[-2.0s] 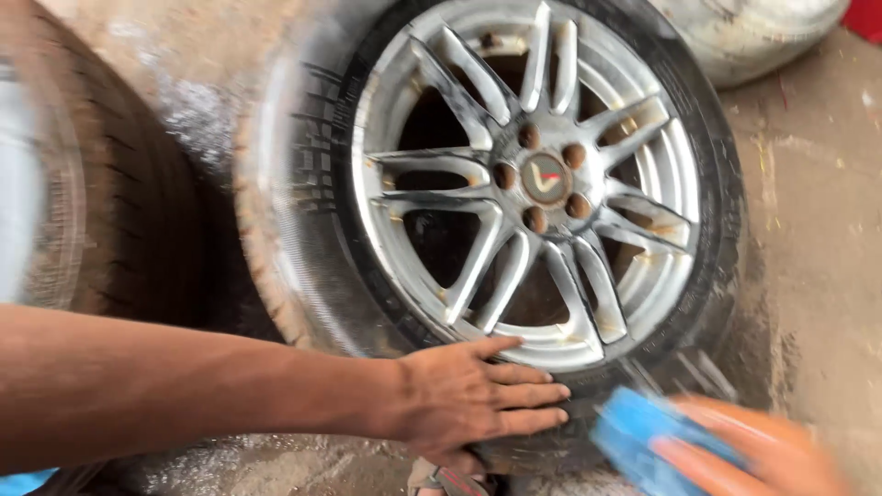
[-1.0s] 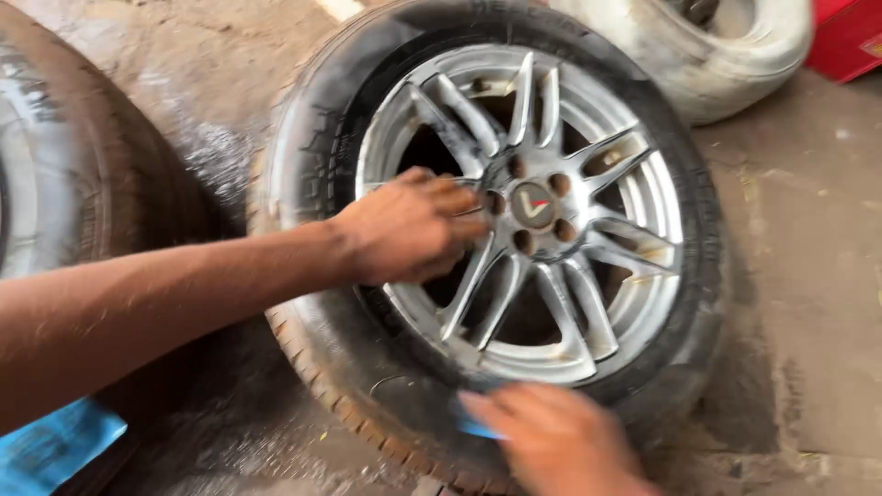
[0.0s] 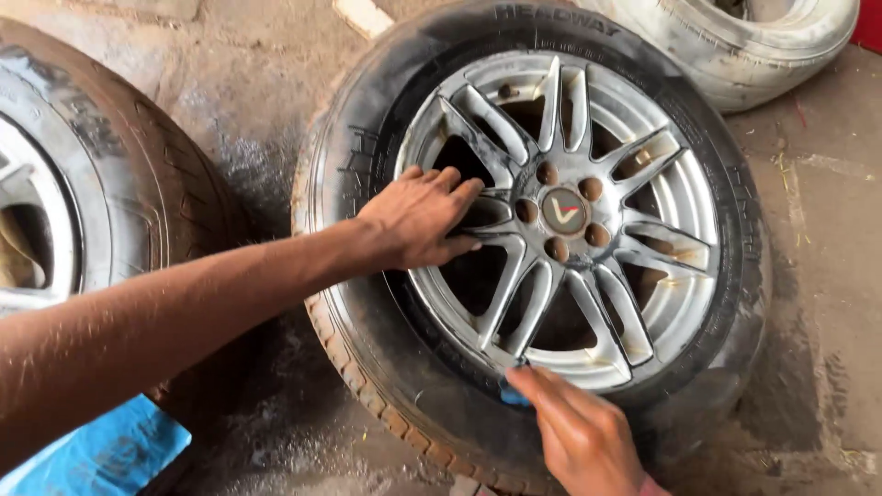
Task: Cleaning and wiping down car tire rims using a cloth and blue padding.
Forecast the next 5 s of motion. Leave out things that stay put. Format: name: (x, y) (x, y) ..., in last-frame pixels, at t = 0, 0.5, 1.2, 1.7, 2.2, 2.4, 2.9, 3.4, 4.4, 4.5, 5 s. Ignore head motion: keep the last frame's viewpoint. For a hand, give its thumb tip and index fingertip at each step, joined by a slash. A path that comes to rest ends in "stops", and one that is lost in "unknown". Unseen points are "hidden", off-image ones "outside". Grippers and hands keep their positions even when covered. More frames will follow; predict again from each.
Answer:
blue sanding pad: (515, 389) (523, 380) (495, 363) (468, 359) (498, 307) (531, 271) (538, 238) (570, 190) (554, 209) (557, 208) (579, 238)
left hand: (478, 250)/(474, 183) (477, 252)/(475, 186) (482, 243)/(478, 179) (474, 245)/(467, 179) (483, 246)/(471, 176) (482, 244)/(469, 184) (478, 244)/(468, 182) (475, 239)/(471, 175) (478, 244)/(469, 180) (482, 243)/(473, 181) (500, 250)/(499, 177)
right hand: (557, 407)/(536, 381) (545, 376)/(531, 361) (534, 408)/(493, 365) (514, 394)/(472, 353) (551, 324)/(511, 285) (566, 305)/(534, 264) (567, 267)/(536, 231) (594, 238)/(565, 196) (595, 242)/(555, 220) (596, 239)/(560, 212) (624, 242)/(620, 221)

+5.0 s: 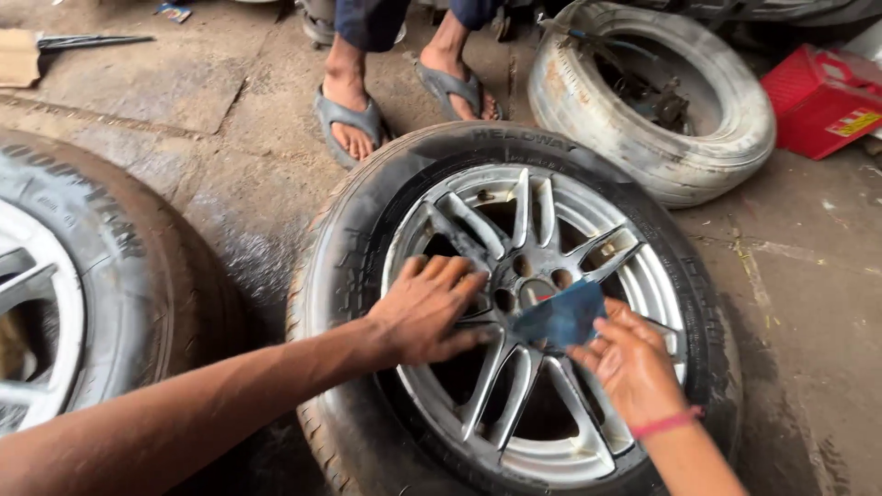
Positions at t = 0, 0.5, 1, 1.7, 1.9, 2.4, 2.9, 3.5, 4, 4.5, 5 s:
blue sanding pad: (561, 317) (546, 323) (542, 367) (582, 339) (545, 349) (467, 406) (472, 404) (466, 398) (474, 418) (495, 344) (452, 402)
left hand: (487, 335)/(481, 268) (537, 320)/(539, 316) (485, 317)/(464, 283) (479, 317)/(456, 291) (480, 308)/(461, 291) (479, 309)/(446, 295) (477, 302)/(439, 303) (470, 312)/(449, 298) (466, 314)/(454, 298) (469, 312)/(441, 308) (469, 319)/(439, 315)
right hand: (602, 319)/(596, 300) (578, 309)/(575, 285) (567, 373)/(558, 360) (577, 367)/(557, 343) (576, 370)/(554, 349) (478, 442)/(452, 391) (467, 471)/(457, 385) (442, 481)/(462, 387) (469, 468)/(463, 395) (512, 360)/(515, 344) (477, 426)/(477, 427)

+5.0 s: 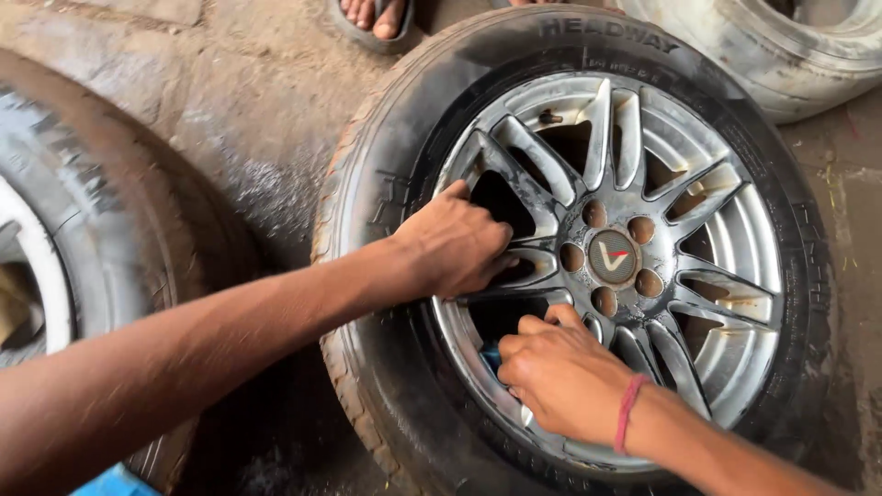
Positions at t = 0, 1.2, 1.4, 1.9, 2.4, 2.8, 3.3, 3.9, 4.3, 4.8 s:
blue sanding pad: (495, 355) (496, 394) (462, 291) (459, 362) (455, 345) (451, 331) (447, 315) (459, 289) stops
left hand: (517, 261)/(477, 254) (531, 247)/(479, 250) (528, 248)/(485, 241) (536, 222)/(494, 226) (552, 235)/(507, 226) (545, 233)/(500, 220) (529, 225)/(476, 227) (533, 231)/(482, 220) stops
right hand: (525, 385)/(524, 385) (530, 411)/(527, 401) (469, 331)/(466, 319) (483, 371)/(475, 356) (483, 327)/(474, 316) (472, 319)/(471, 320) (472, 350)/(455, 330) (471, 303)/(467, 305) (476, 311)/(467, 305) (465, 321)/(460, 292)

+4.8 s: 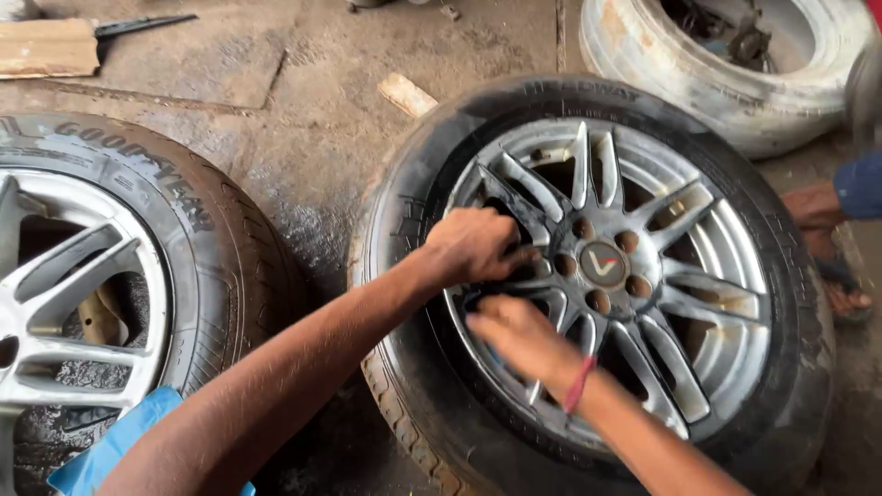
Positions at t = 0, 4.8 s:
blue sanding pad: (477, 306) (491, 283)
left hand: (537, 258)/(495, 254) (496, 283)/(496, 284)
right hand: (484, 332)/(480, 311) (572, 307)/(589, 236)

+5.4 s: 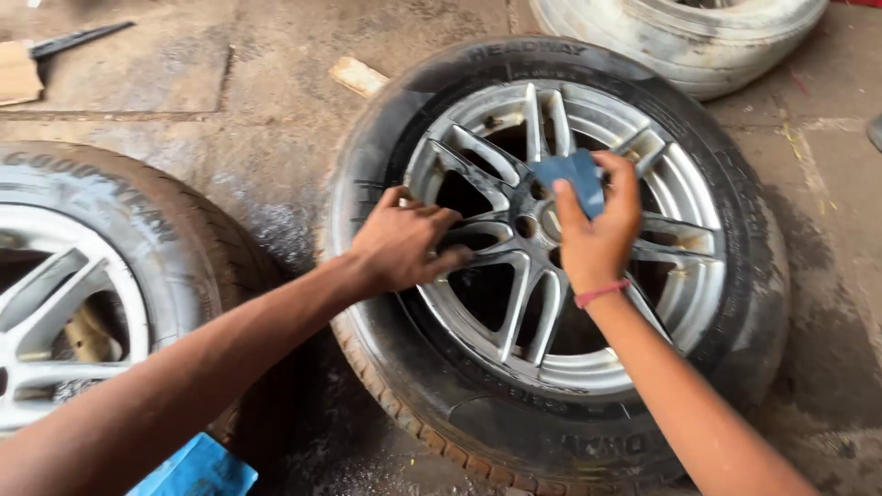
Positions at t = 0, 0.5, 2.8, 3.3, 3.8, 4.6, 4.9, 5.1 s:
blue sanding pad: (572, 180) (495, 278) hidden hidden (834, 257) (705, 200) (694, 169) (692, 172)
left hand: (460, 253)/(454, 208) (451, 271)/(445, 213) (474, 228)/(462, 225) (580, 134)/(609, 86) (572, 135)/(642, 80) (557, 140)/(542, 133) (544, 156)/(517, 153) (548, 160)/(525, 157)
right hand: (536, 199)/(556, 181) (529, 289)/(509, 266) unknown

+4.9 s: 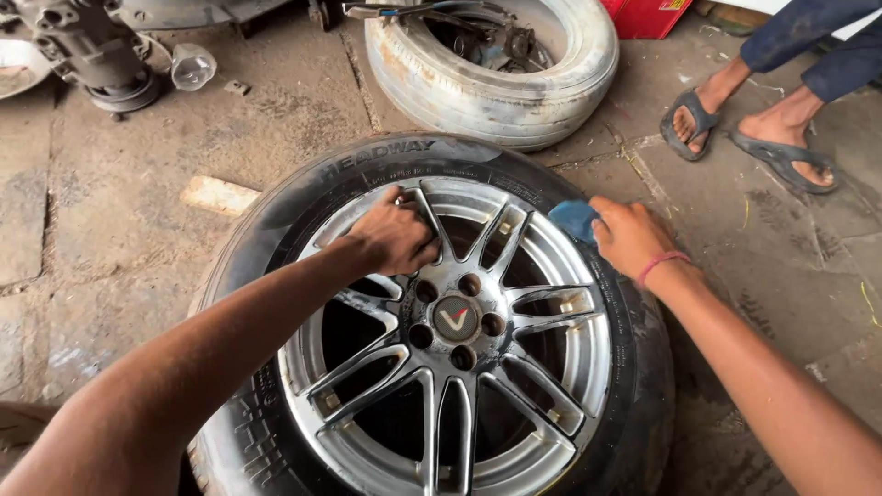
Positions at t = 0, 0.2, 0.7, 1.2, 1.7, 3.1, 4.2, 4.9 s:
blue sanding pad: (576, 220) (576, 223) (638, 197) (718, 353) (709, 350) (718, 256) (610, 255) (601, 253)
left hand: (433, 250)/(406, 252) (438, 253)/(416, 252) (583, 427)/(577, 378) (540, 433)/(579, 376) (547, 410)/(585, 379) (565, 394)/(556, 367) (471, 356)/(477, 306) (440, 255)/(452, 239)
right hand: (593, 225)/(589, 210) (591, 228)/(584, 207) (643, 195)/(643, 172) (706, 332)/(709, 328) (702, 340)/(693, 339) (698, 258)/(685, 256) (606, 254)/(592, 234) (603, 265)/(591, 253)

